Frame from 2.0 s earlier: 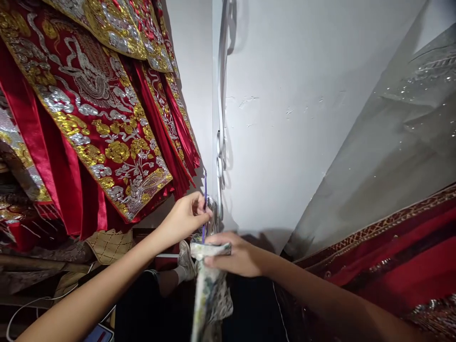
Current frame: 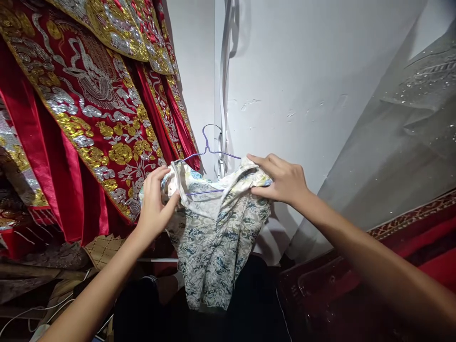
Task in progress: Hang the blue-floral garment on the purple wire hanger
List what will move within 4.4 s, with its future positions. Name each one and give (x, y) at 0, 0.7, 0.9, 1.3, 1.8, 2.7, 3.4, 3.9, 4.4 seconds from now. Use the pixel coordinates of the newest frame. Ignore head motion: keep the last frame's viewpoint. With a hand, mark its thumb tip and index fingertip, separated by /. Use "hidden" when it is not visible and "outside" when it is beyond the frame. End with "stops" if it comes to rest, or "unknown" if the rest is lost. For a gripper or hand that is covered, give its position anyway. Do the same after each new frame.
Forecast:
blue-floral garment: (214, 228) (218, 228) (214, 231) (212, 224) (215, 221) (218, 221) (219, 230) (210, 220) (224, 241)
purple wire hanger: (209, 160) (217, 169) stops
left hand: (180, 191)/(174, 172) (209, 195)/(206, 197) (207, 205)/(204, 210) (204, 229)/(204, 216) (216, 242)/(215, 237) (220, 249)/(221, 252) (213, 188)/(214, 180) unknown
right hand: (252, 183)/(249, 157) (250, 212)/(249, 182) (235, 212)/(235, 219) (217, 234)/(218, 253) (225, 225)/(223, 239) (220, 232)/(221, 245) (220, 182)/(218, 193) (223, 236)/(221, 249) (227, 250)/(227, 267)

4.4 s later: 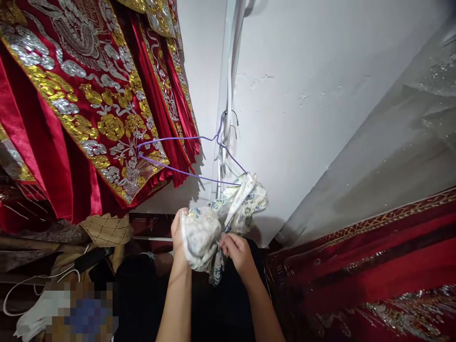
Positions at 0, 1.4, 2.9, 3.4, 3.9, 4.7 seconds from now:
blue-floral garment: (221, 224) (210, 225) (184, 262) (217, 205) (212, 205) (225, 199)
purple wire hanger: (207, 152) (232, 158) (211, 179) (236, 138) (232, 148) (232, 148)
left hand: (192, 211)/(194, 215) (185, 167)/(193, 159) (233, 181)/(233, 162) (183, 196)/(189, 197) (200, 226)/(199, 219) (221, 247)/(221, 253)
right hand: (223, 233)/(221, 248) (240, 195)/(230, 185) (206, 209)/(214, 172) (247, 179)/(260, 140) (223, 221)/(222, 234) (227, 215)/(228, 232)

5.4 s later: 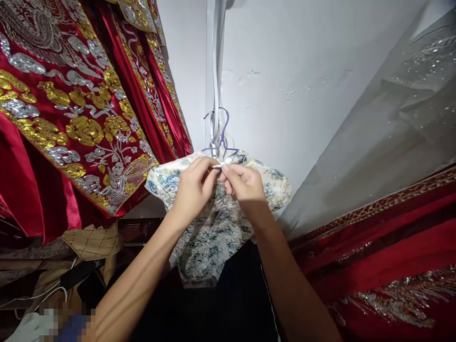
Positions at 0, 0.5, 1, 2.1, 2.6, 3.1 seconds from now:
blue-floral garment: (216, 217) (212, 211) (209, 216) (209, 223) (214, 222) (215, 225)
left hand: (217, 171)/(221, 169) (203, 165)/(206, 166) (156, 212)/(157, 215) (187, 225)/(181, 230) (167, 199)/(170, 198) (160, 204)/(166, 201)
right hand: (223, 167)/(221, 184) (220, 178)/(215, 190) (224, 227)/(224, 243) (224, 178)/(222, 174) (253, 183)/(251, 186) (252, 188)/(250, 191)

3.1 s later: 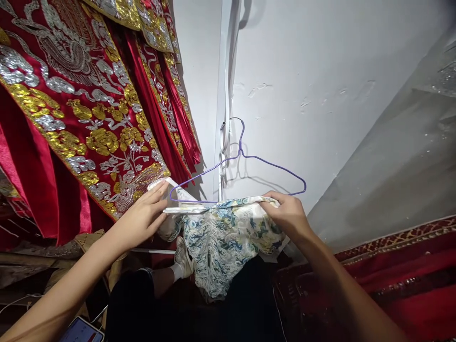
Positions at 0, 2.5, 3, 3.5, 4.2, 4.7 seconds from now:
blue-floral garment: (222, 239) (210, 287) (215, 221) (214, 227) (202, 228) (203, 227)
purple wire hanger: (239, 171) (209, 218) (221, 142) (216, 156) stops
left hand: (167, 213)/(173, 210) (238, 209)/(237, 227) (165, 193)/(179, 189) (197, 252)/(195, 241) (196, 266)/(205, 257) (184, 255)/(169, 247)
right hand: (263, 202)/(261, 204) (207, 237)/(203, 203) (248, 167)/(254, 137) (249, 226)/(247, 209) (214, 255)/(210, 260) (227, 259)/(232, 274)

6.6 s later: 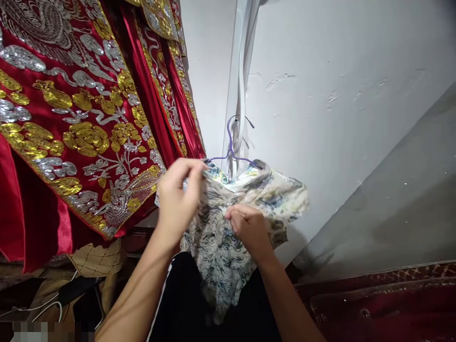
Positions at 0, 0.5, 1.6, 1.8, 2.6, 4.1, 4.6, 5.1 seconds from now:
blue-floral garment: (229, 226) (238, 225) (220, 312) (232, 310) (219, 261) (240, 254) (256, 248) (243, 246)
purple wire hanger: (230, 157) (230, 157) (230, 157) (230, 157) (230, 157) (241, 164) (236, 160) (236, 160)
left hand: (198, 167)/(204, 172) (170, 222)/(174, 231) (213, 277)/(211, 242) (221, 296)/(229, 277) (173, 216)/(174, 220) (190, 181)/(193, 182) (193, 182)/(198, 170) (187, 184)/(185, 194)
right hand: (231, 212)/(229, 225) (236, 263)/(231, 283) (218, 291)/(213, 277) (231, 325)/(231, 318) (265, 213)/(270, 217) (301, 203)/(311, 185) (306, 185)/(287, 194) (363, 191)/(302, 180)

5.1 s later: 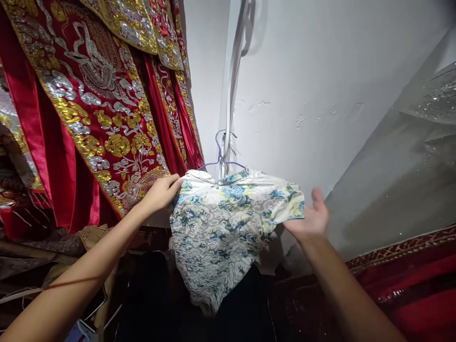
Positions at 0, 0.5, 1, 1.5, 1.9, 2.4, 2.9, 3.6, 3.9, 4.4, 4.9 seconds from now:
blue-floral garment: (224, 228) (204, 254) (169, 281) (215, 221) (216, 228) (204, 230) (200, 230) (218, 219) (219, 214) (215, 215) (214, 220)
purple wire hanger: (222, 163) (181, 182) (195, 202) (237, 157) (222, 168) stops
left hand: (185, 180)/(183, 188) (189, 171)/(194, 180) (218, 190)/(226, 174) (183, 215)/(188, 209) (194, 244)/(190, 229) (198, 264)/(193, 246) (191, 266)/(185, 250) (213, 264)/(214, 259) (215, 260)/(219, 261) (213, 265)/(218, 270) (209, 246)/(213, 251)
right hand: (309, 189)/(273, 181) (228, 227)/(215, 207) (213, 220)/(220, 185) (245, 192)/(265, 160) (236, 206)/(245, 172) (223, 250)/(219, 267) (219, 251)/(219, 268) (217, 259)/(215, 276) (216, 250)/(212, 262) (232, 202)/(226, 210) (232, 186)/(225, 191)

